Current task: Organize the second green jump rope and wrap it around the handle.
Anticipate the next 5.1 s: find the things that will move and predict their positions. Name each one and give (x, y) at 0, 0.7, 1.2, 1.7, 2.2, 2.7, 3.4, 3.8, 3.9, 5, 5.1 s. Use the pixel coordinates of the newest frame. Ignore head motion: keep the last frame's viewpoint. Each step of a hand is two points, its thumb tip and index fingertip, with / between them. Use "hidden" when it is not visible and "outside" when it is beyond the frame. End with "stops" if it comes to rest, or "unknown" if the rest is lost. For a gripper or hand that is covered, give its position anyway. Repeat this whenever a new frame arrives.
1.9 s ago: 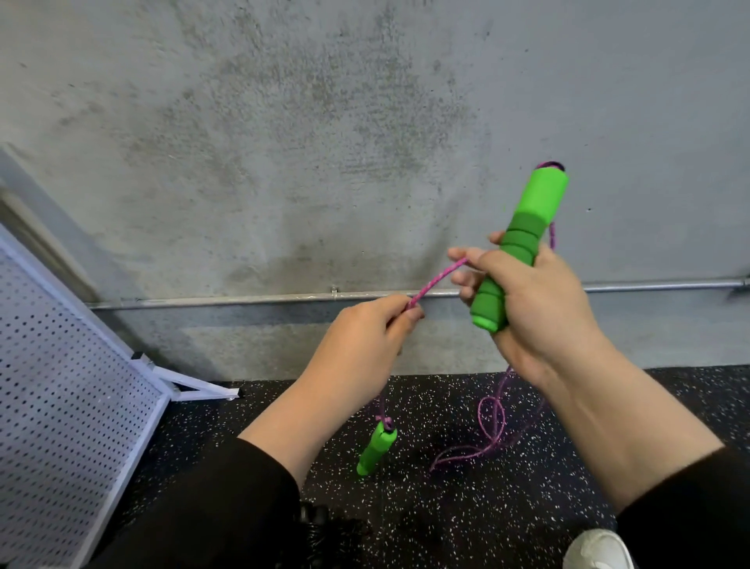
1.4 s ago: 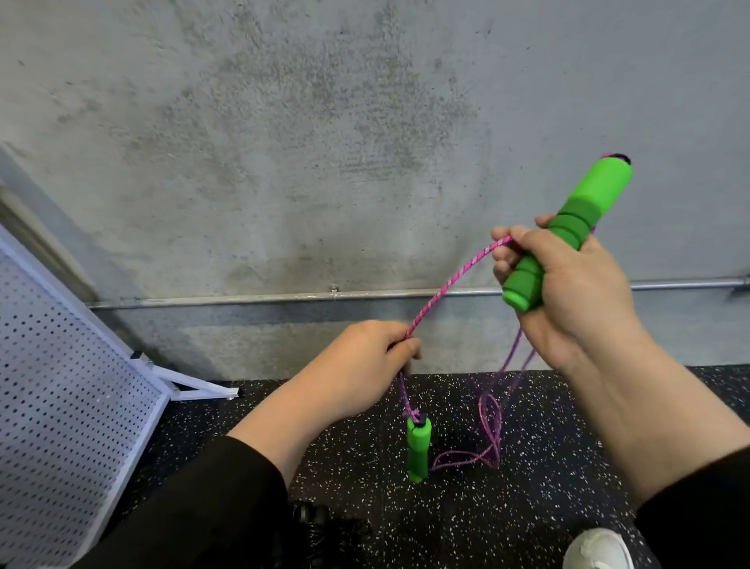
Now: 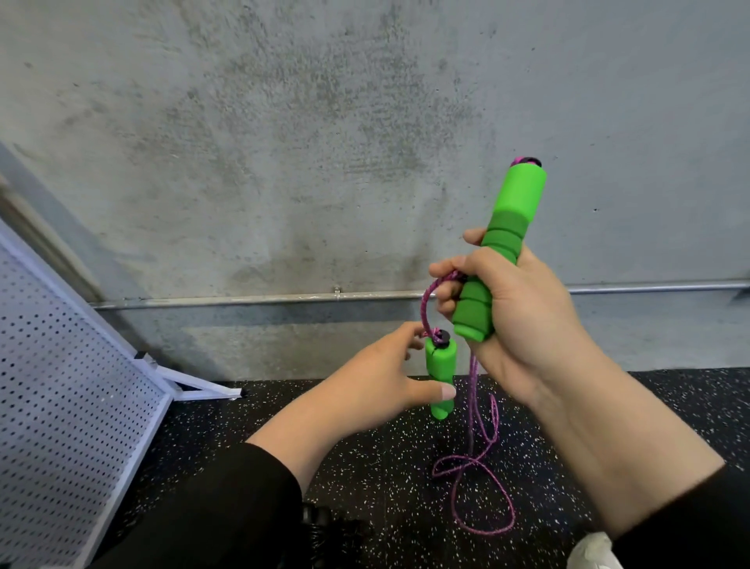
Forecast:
green-handled jump rope with pink cord: (478, 307) (444, 353) (409, 344) (397, 332) (413, 333) (444, 290) (410, 290) (398, 312) (397, 305) (402, 314) (394, 314)
left hand: (455, 392)/(439, 330) (418, 310)/(413, 326) (387, 282)/(402, 299) (375, 262)/(405, 271) (313, 239)/(360, 240) (360, 256)/(383, 285) (392, 314)/(390, 318) (394, 290)/(378, 316) (389, 293)/(371, 315) (376, 265)/(384, 319) (369, 266)/(373, 322)
right hand: (453, 260)/(465, 234) (452, 306)/(464, 309) (390, 354)/(393, 348) (415, 304)/(360, 342) (425, 311)/(374, 340) (467, 270)/(404, 296) (410, 319)/(394, 267) (388, 362)/(389, 278) (395, 331)/(403, 268) (407, 349)/(400, 283) (403, 353)/(391, 286)

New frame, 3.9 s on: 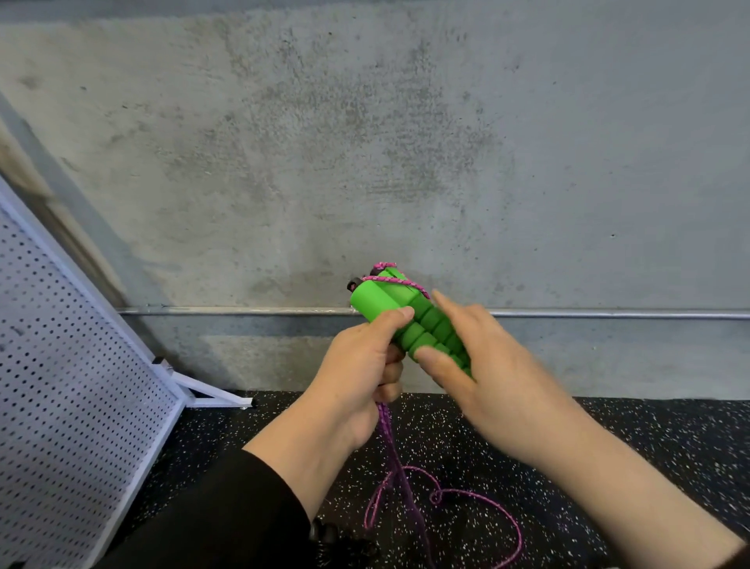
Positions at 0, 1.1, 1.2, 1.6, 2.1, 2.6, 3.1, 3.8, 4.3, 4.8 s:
green-handled jump rope with pink cord: (420, 324) (423, 333) (416, 333) (421, 334) (446, 349) (455, 342) (421, 344) (419, 382) (408, 479) (345, 462)
left hand: (412, 311)/(394, 332) (402, 284)/(407, 337) (394, 285)/(396, 339) (407, 303)/(394, 332) (427, 317)/(412, 341) (430, 318)/(423, 332) (418, 304)/(409, 348) (406, 353)/(382, 371) (365, 471)/(390, 499) (353, 434)/(344, 465)
right hand: (419, 349)/(426, 288) (427, 367)/(421, 303) (423, 371)/(413, 305) (446, 322)/(455, 283) (456, 300)/(454, 339) (444, 318)/(435, 351) (422, 374)/(414, 301) (451, 374)/(398, 401) (425, 519)/(421, 463) (361, 482)/(388, 431)

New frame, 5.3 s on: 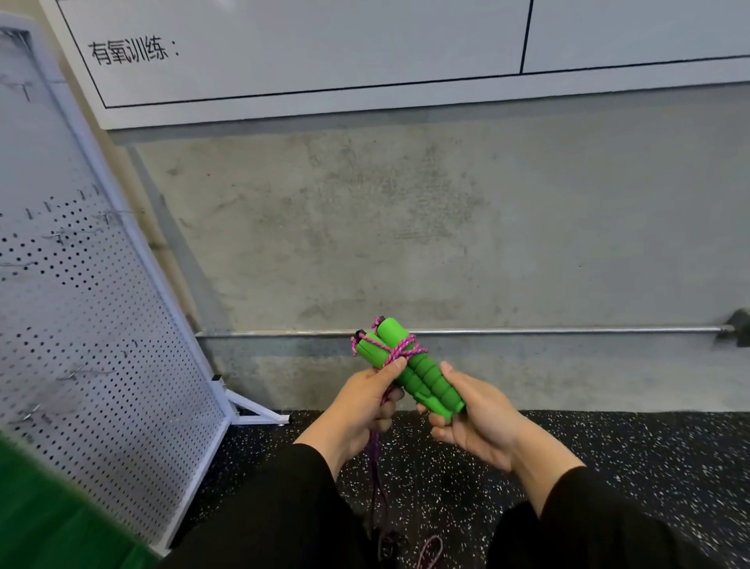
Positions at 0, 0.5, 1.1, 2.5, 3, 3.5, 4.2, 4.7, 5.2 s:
green-handled jump rope with pink cord: (410, 367) (400, 372) (407, 366) (407, 359) (398, 379) (404, 364) (399, 378) stops
left hand: (404, 359)/(399, 377) (399, 354)/(397, 386) (403, 358)/(401, 384) (392, 355)/(405, 386) (399, 367)/(389, 389) (397, 359)/(406, 387) (401, 365)/(396, 387) (392, 356)/(390, 390) (392, 359)/(386, 386)
right hand: (436, 364)/(411, 380) (402, 397)/(417, 361) (432, 363)/(402, 386) (422, 377)/(420, 363) (428, 362)/(409, 385) (417, 383)/(420, 366) (427, 372)/(399, 399) (402, 402)/(413, 366) (432, 365)/(394, 397)

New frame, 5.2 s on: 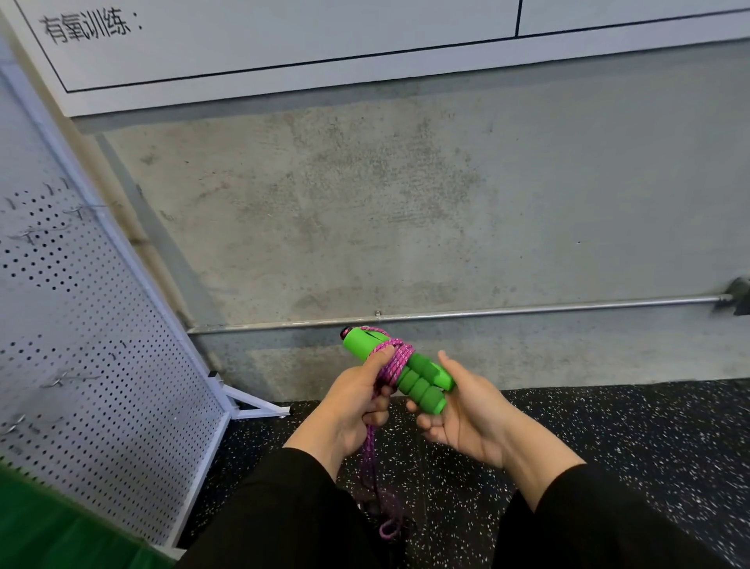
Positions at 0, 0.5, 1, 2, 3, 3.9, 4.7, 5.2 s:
green-handled jump rope with pink cord: (400, 365) (407, 351) (381, 372) (397, 362) (404, 375) (427, 370) (423, 383) (425, 392)
left hand: (393, 348)/(388, 376) (397, 345)/(409, 379) (382, 347)/(383, 383) (396, 353)/(392, 371) (403, 363)/(394, 378) (409, 402)/(415, 403) (416, 379)/(413, 374) (397, 348)/(418, 356)
right hand: (435, 352)/(397, 387) (421, 371)/(414, 348) (384, 407)/(391, 353) (421, 366)/(417, 363) (408, 379)/(402, 382) (426, 366)/(435, 339) (420, 390)/(412, 374) (423, 379)/(418, 359)

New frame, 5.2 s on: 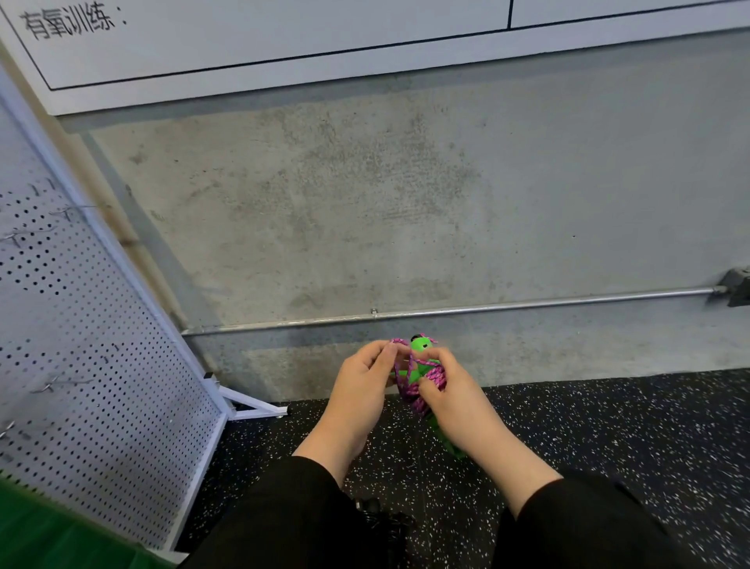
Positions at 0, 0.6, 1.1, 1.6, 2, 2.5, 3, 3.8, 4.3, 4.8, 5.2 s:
green-handled jump rope with pink cord: (422, 389) (424, 400) (424, 400) (423, 406) (419, 403) (418, 396) (416, 396) (418, 401) (406, 374) (401, 389) (391, 397)
left hand: (393, 346)/(414, 353) (410, 367)/(422, 362) (410, 370)/(419, 367) (413, 379)/(418, 378) (407, 378)/(404, 376) (397, 371)/(408, 362) (386, 360)/(393, 365) (413, 361)/(419, 351) (381, 344)/(396, 348) (396, 370)/(398, 358) (397, 363)/(397, 359)
right hand: (420, 377)/(415, 356) (422, 370)/(424, 373) (424, 366)/(424, 371) (423, 371)/(419, 372) (416, 370)/(413, 375) (407, 376)/(403, 374) (394, 401)/(399, 360) (397, 418)/(399, 377) (401, 385)/(410, 335) (410, 362)/(409, 367) (400, 369)/(396, 376)

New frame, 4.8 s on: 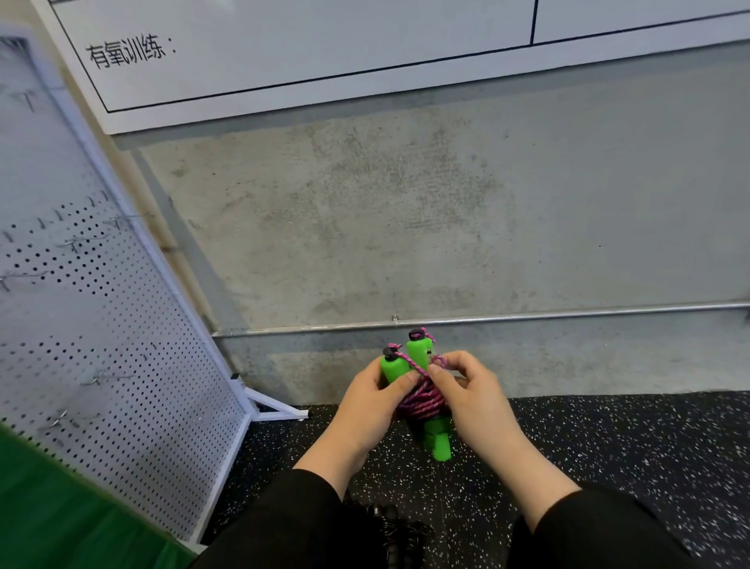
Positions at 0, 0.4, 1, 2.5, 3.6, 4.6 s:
green-handled jump rope with pink cord: (422, 393) (412, 401) (417, 393) (398, 384) (156, 305) outside
left hand: (417, 375)/(419, 363) (418, 367)/(418, 364) (416, 371)/(416, 356) (391, 363)/(397, 346) (122, 280)/(133, 274) outside
right hand: (430, 367)/(430, 372) (421, 374)/(417, 380) (441, 375)/(437, 377) (374, 405)/(389, 363) (144, 326)/(142, 278) outside

